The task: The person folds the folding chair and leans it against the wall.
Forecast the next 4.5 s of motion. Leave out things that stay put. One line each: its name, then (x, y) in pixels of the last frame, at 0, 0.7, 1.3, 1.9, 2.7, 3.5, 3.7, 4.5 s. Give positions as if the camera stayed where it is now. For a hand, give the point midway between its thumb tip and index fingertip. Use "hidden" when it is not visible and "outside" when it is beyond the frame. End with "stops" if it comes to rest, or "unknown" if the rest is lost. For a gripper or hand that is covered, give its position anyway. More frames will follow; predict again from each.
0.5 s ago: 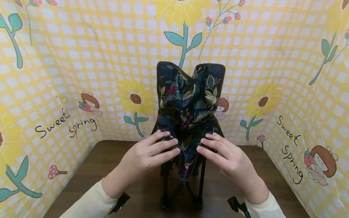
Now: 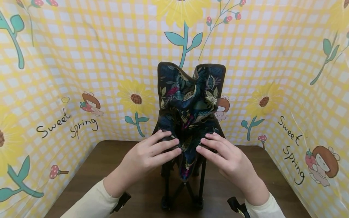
left hand: (169, 149) (169, 148) (171, 147) (173, 146) (173, 143) (175, 142) (176, 142) (178, 140)
right hand: (198, 148) (198, 148) (197, 146) (197, 144) (193, 142) (192, 141) (192, 141) (191, 138)

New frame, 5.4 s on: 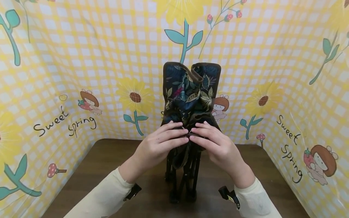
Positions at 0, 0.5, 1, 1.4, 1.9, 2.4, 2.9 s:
left hand: (178, 139) (177, 140) (177, 139) (176, 138) (171, 139) (167, 135) (165, 136)
right hand: (190, 138) (191, 136) (191, 138) (193, 140) (195, 141) (202, 143) (208, 146)

